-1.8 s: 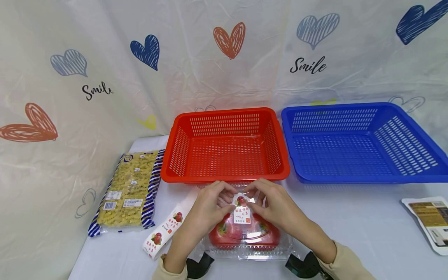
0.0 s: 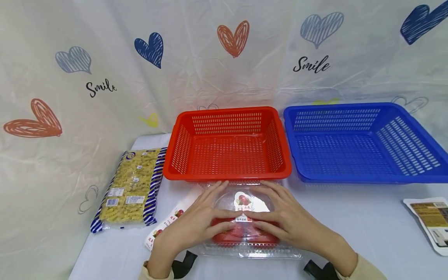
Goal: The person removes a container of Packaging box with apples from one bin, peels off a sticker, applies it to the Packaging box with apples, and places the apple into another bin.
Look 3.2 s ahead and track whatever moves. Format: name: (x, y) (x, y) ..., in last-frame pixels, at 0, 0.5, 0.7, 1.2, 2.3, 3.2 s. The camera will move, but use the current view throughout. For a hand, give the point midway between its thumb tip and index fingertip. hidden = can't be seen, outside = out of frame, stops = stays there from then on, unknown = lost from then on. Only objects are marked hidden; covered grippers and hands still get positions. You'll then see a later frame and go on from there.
clear plastic box of apples: (247, 222) (247, 222) (247, 222) (247, 222) (247, 222) (255, 210)
fruit label sticker: (243, 208) (243, 208) (243, 208) (243, 208) (243, 211) (253, 204)
left hand: (244, 222) (242, 228) (239, 224) (209, 189) (214, 197) (216, 187)
right hand: (254, 221) (258, 228) (266, 217) (295, 194) (289, 204) (302, 185)

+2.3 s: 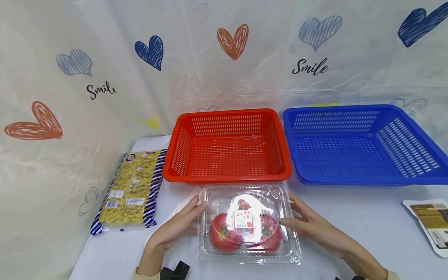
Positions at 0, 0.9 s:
clear plastic box of apples: (247, 224) (255, 211)
fruit label sticker: (243, 213) (252, 205)
left hand: (214, 199) (216, 189)
right hand: (289, 206) (302, 186)

